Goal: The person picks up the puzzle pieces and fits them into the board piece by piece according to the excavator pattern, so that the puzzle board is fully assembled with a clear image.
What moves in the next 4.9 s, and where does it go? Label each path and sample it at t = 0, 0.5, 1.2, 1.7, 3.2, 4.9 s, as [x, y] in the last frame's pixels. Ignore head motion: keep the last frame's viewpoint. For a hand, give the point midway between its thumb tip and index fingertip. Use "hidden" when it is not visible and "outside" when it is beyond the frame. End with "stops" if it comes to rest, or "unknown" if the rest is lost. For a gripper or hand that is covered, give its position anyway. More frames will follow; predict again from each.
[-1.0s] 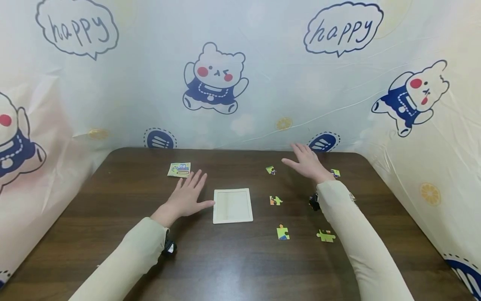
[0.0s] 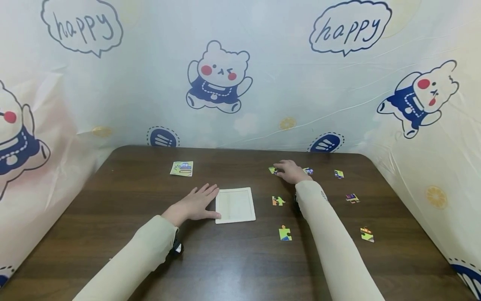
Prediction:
green corner puzzle piece with dark blue excavator joint: [273, 171] [274, 173] [264, 169] [233, 191] [225, 196] [225, 196]
right hand: [269, 169] [270, 173] [260, 169] [229, 190] [220, 196] [302, 170]

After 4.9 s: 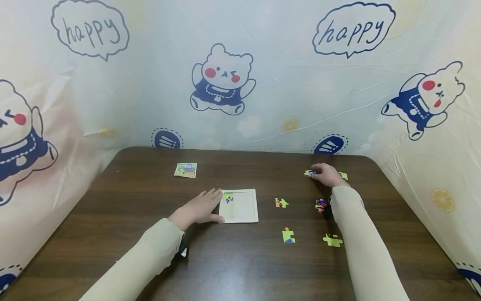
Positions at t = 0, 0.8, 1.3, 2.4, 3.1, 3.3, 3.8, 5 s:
puzzle piece with blue excavator cab: [310, 173] [310, 175] [305, 173] [245, 192] [239, 196] stops
right hand: [306, 172] [307, 177] [301, 175] [240, 193] [230, 199] [230, 199] [231, 200] [281, 165]

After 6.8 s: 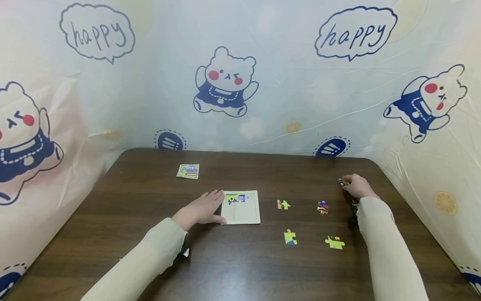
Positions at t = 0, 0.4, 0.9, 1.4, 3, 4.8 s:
green corner puzzle piece with blue window edge: [343, 181] [343, 182] [345, 185] [347, 185] [271, 190] [251, 198]
right hand: [337, 183] [340, 183] [340, 186] [342, 188] [264, 185] [242, 199]

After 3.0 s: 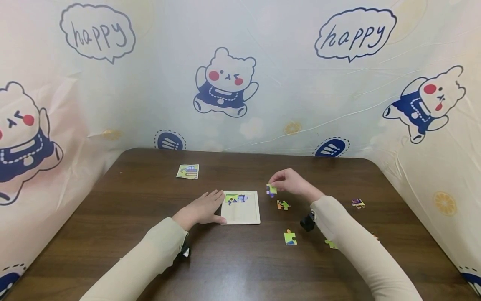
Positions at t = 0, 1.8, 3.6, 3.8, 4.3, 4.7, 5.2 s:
green corner puzzle piece with blue window edge: [271, 191] [251, 198] stops
green puzzle piece with orange patch: [283, 205] [283, 205] [282, 205] [282, 205] [282, 205] [280, 202] [250, 197]
right hand: [264, 185] [242, 199] [279, 207] [280, 207] [279, 207] [277, 204] [245, 199]

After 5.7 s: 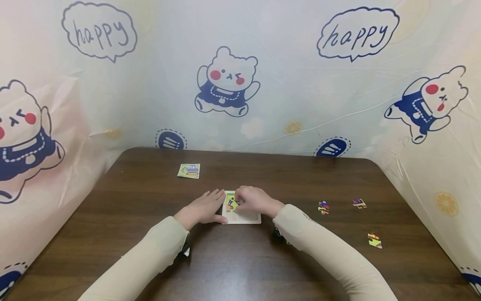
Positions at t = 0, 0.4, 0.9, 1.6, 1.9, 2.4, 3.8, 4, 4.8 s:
purple, red and orange center puzzle piece: [323, 207] [323, 207] [323, 207] [323, 207] [323, 207] hidden [324, 207] [323, 206] [296, 197]
right hand: [229, 206] [228, 207] [228, 209] [231, 205] [249, 197] [286, 193] [320, 211] [319, 209] [293, 201]

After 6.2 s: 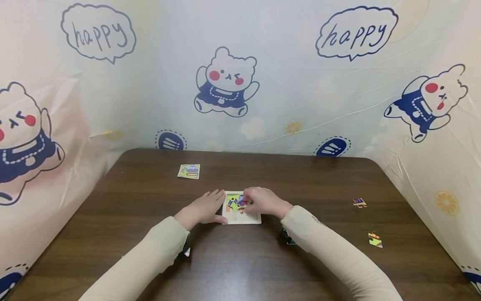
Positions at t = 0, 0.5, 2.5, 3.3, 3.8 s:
right hand: [238, 207] [235, 208] [331, 186] [356, 203] [358, 205]

